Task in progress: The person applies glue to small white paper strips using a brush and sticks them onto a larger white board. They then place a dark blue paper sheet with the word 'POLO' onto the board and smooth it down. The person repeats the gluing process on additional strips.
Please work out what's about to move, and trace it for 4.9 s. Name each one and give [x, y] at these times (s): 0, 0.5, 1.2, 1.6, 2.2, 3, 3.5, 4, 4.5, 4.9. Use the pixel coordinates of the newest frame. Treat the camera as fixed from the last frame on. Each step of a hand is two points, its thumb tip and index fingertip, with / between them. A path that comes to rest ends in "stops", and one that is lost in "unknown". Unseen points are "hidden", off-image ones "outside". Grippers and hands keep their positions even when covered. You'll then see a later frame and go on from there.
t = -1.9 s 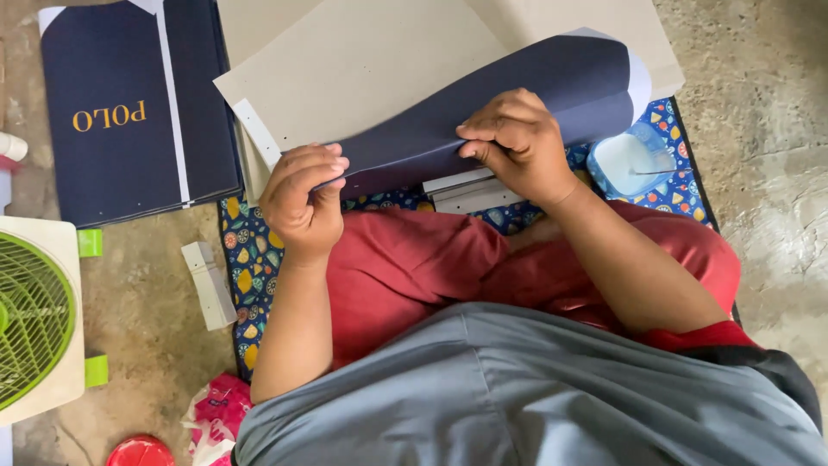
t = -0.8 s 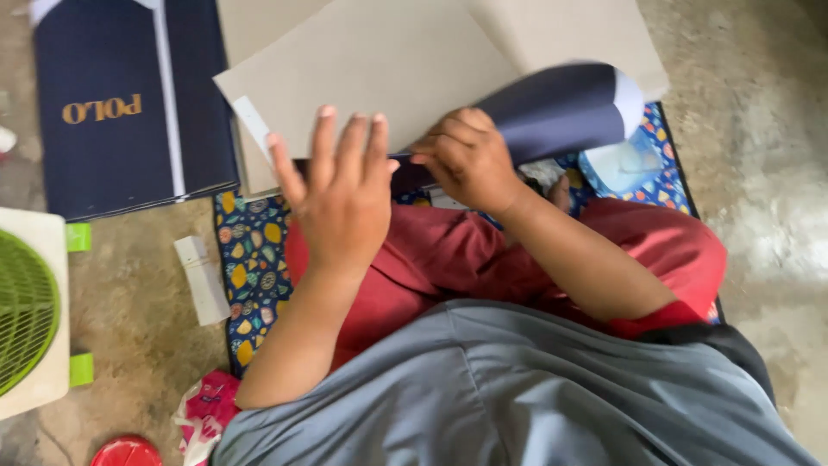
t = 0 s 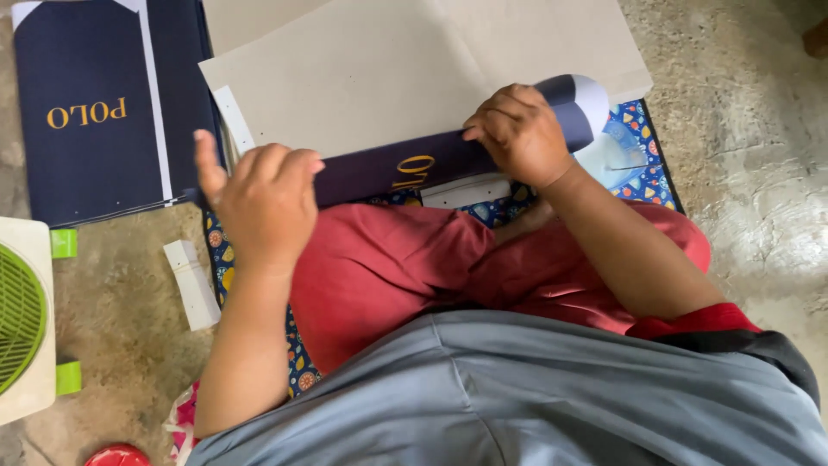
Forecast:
navy POLO paper bag sheet: [408, 123] [396, 117] [399, 116] [353, 135] [350, 142] [356, 141] [353, 140] [357, 145] stops
left hand: [313, 151]/[310, 160] [281, 155]/[282, 163] [252, 159]/[261, 150] [456, 134]/[449, 129] [457, 138]/[455, 143] [493, 136]/[493, 141] [490, 132]/[494, 132] [499, 128]/[490, 133] [509, 135]/[500, 115] [488, 126]/[483, 138]
right hand: [457, 128]/[471, 123] [563, 88]/[572, 84] [582, 83]/[590, 90] [530, 109]/[536, 114] [532, 125]/[532, 126] [561, 138]/[567, 117] [550, 118]/[562, 126] [551, 118]/[560, 122] [538, 119]/[544, 131] [502, 131]/[516, 125]

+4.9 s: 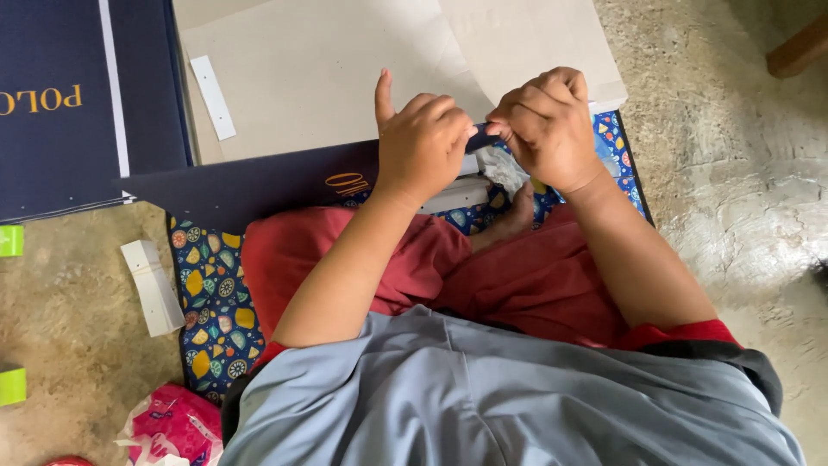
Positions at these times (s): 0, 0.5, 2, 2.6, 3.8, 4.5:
navy POLO paper bag sheet: [336, 136] [334, 136] [431, 91] [416, 77] [395, 52] [435, 59]
left hand: [466, 119]/[461, 132] [470, 135]/[459, 137] [303, 131]/[300, 133] [289, 168]/[252, 169] [466, 106]/[455, 106] [385, 121]/[376, 95]
right hand: [480, 124]/[494, 118] [477, 131]/[491, 131] [584, 109]/[579, 90] [466, 126]/[470, 102] [441, 56]/[438, 51] [494, 75]/[499, 60]

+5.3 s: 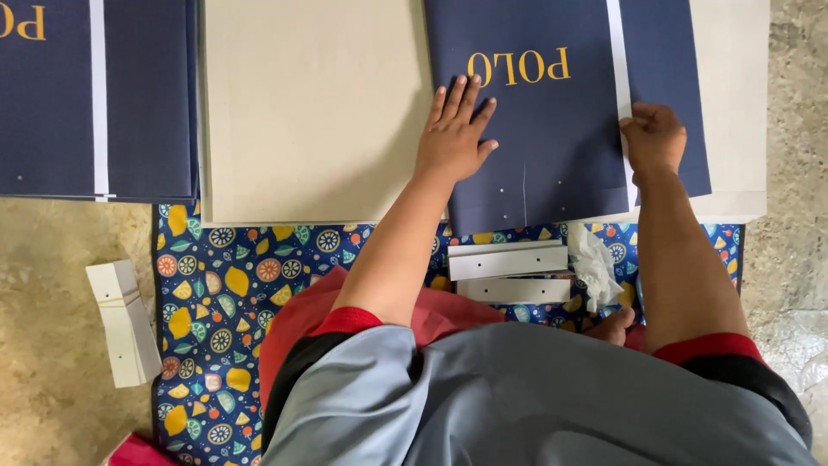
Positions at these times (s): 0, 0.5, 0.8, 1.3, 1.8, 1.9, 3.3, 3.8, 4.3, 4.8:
navy POLO paper bag sheet: [563, 91] [560, 93] [566, 106] [569, 110] [572, 113] [574, 119] [574, 117] [577, 115] [577, 123] [578, 126]
left hand: [496, 140]/[489, 98] [498, 140]/[491, 99] [502, 145]/[498, 101] [496, 152]/[494, 110] [497, 152]/[495, 111] [496, 145]/[487, 116] [462, 127]/[454, 109] [458, 124]/[465, 110] stops
right hand: [626, 127]/[636, 110] [631, 123]/[645, 111] [635, 131]/[646, 121] [635, 138]/[641, 123] [635, 148]/[641, 137] [635, 149]/[642, 137] [474, 207]/[478, 170] [468, 202]/[463, 165] [474, 187]/[461, 167] [477, 249]/[461, 231]

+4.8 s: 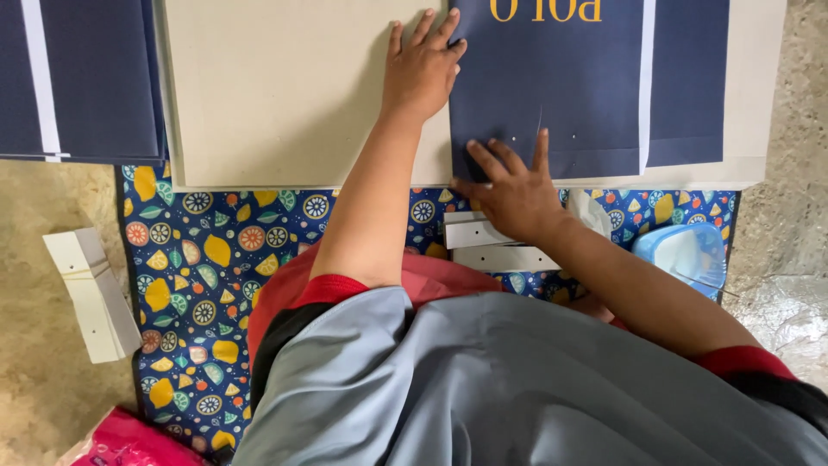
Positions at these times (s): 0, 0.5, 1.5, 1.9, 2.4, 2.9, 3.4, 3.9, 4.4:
navy POLO paper bag sheet: [586, 58] [592, 36] [571, 90] [571, 92] [577, 94] [581, 102] [580, 115] [575, 114] [574, 106]
left hand: [451, 63]/[459, 46] [511, 112]/[494, 96] [525, 155]/[525, 120] [563, 177]/[590, 149] [587, 205]/[602, 152] [494, 114]/[505, 76] [414, 124]/[390, 137] [406, 135]/[386, 145] [430, 146]/[444, 124]
right hand: [476, 199]/[458, 180] [573, 134]/[556, 119] [633, 193]/[631, 173] [620, 195]/[623, 170] [600, 202]/[611, 169] [598, 202]/[609, 167] [592, 205]/[601, 167] [588, 204]/[597, 165] [585, 207]/[592, 168]

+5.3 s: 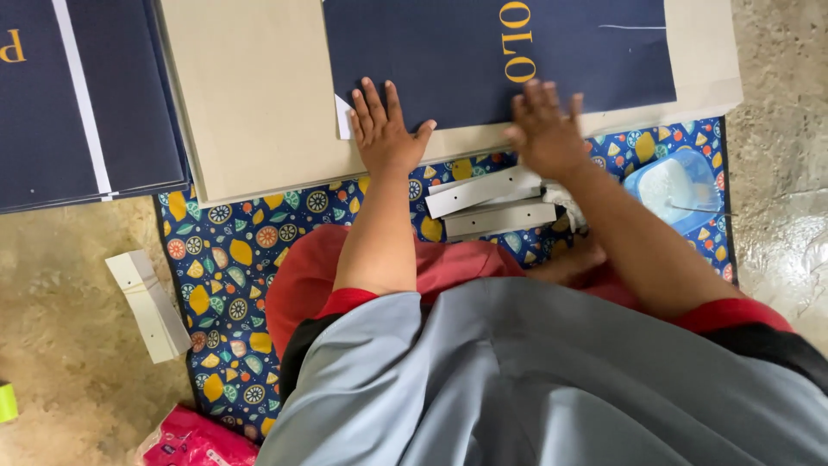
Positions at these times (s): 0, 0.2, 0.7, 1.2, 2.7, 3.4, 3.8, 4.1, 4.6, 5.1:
navy POLO paper bag sheet: [498, 39] [502, 38] [498, 42] [504, 41] [505, 34] [507, 18] stops
left hand: [429, 121]/[385, 84] [432, 122]/[389, 85] [430, 117]/[385, 80] [431, 117]/[387, 78] [388, 113]/[351, 64] [439, 116]/[415, 80] [438, 114]/[415, 78] [437, 114]/[410, 77] [433, 122]/[410, 81] [431, 122]/[408, 79]
right hand: [508, 130]/[519, 94] [423, 160]/[443, 119] [540, 133]/[561, 98] [489, 146]/[515, 111] [449, 154]/[460, 115] [612, 155]/[624, 120] [612, 154]/[627, 117] [660, 114]/[674, 111] [660, 95]/[671, 68] [649, 94]/[661, 87]

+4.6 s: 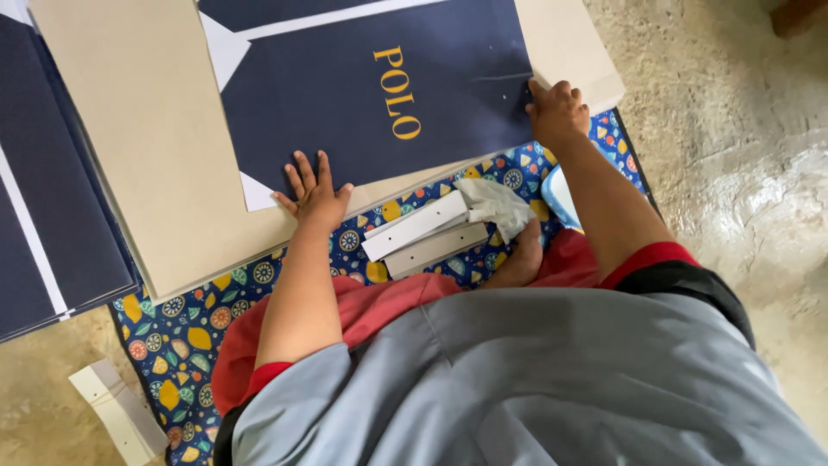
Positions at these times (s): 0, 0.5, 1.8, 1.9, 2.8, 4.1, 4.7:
navy POLO paper bag sheet: [375, 80] [380, 82] [361, 54] [357, 56] [400, 15] [620, 28] [624, 17]
left hand: [347, 184]/[318, 156] [345, 185]/[316, 155] [364, 159]/[309, 157] [359, 164]/[311, 153] [382, 166]/[361, 145] [392, 171]/[377, 134] [395, 175]/[382, 132]
right hand: [533, 105]/[534, 82] [528, 107]/[535, 98] [412, 153]/[415, 160] [417, 147]/[420, 157] [516, 79]/[533, 69] [640, 109]/[653, 113] [656, 106]/[681, 92]

